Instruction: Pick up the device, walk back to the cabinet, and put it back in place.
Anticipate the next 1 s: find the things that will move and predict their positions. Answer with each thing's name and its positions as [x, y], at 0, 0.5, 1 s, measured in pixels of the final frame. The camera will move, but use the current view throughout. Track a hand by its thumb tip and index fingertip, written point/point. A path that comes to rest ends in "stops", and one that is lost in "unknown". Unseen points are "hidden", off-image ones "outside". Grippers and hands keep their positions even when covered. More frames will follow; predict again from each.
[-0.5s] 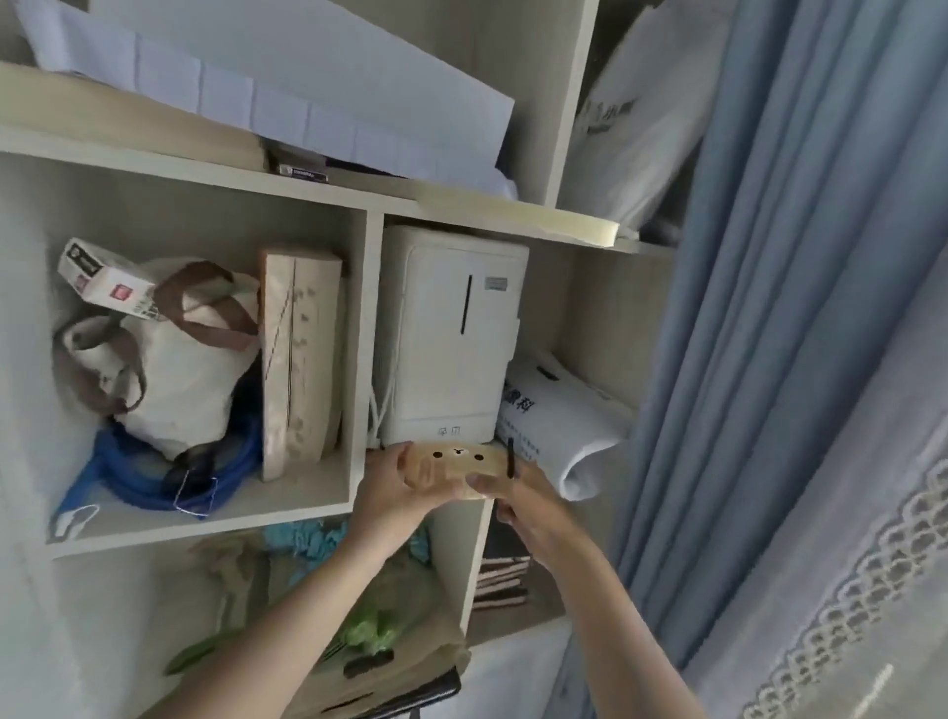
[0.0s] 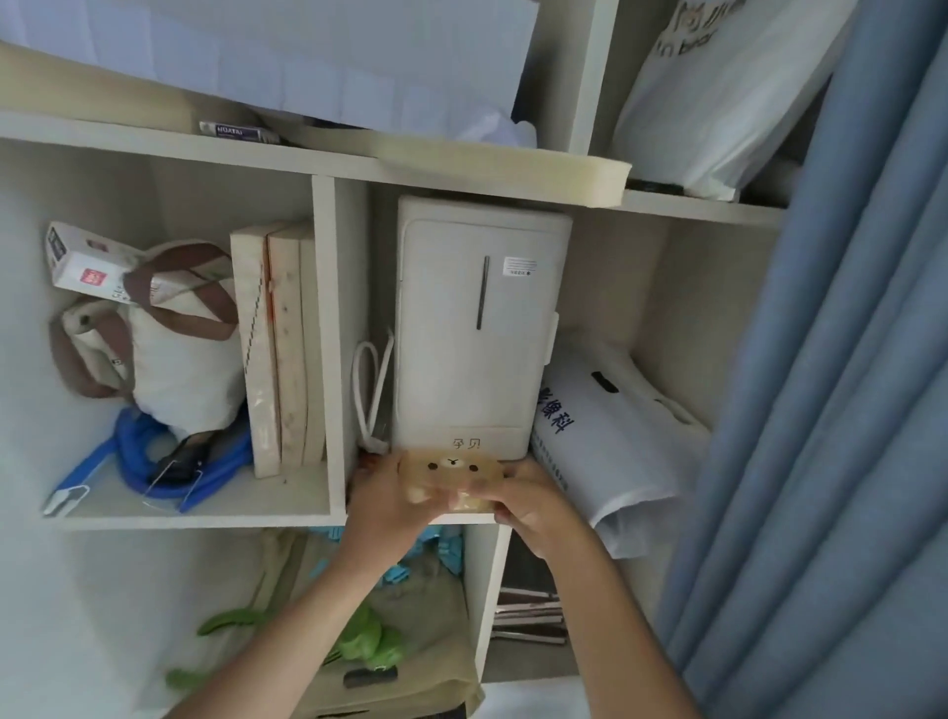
right hand: [455, 498]/[462, 484] [462, 491]/[476, 474] [465, 524]/[491, 476]

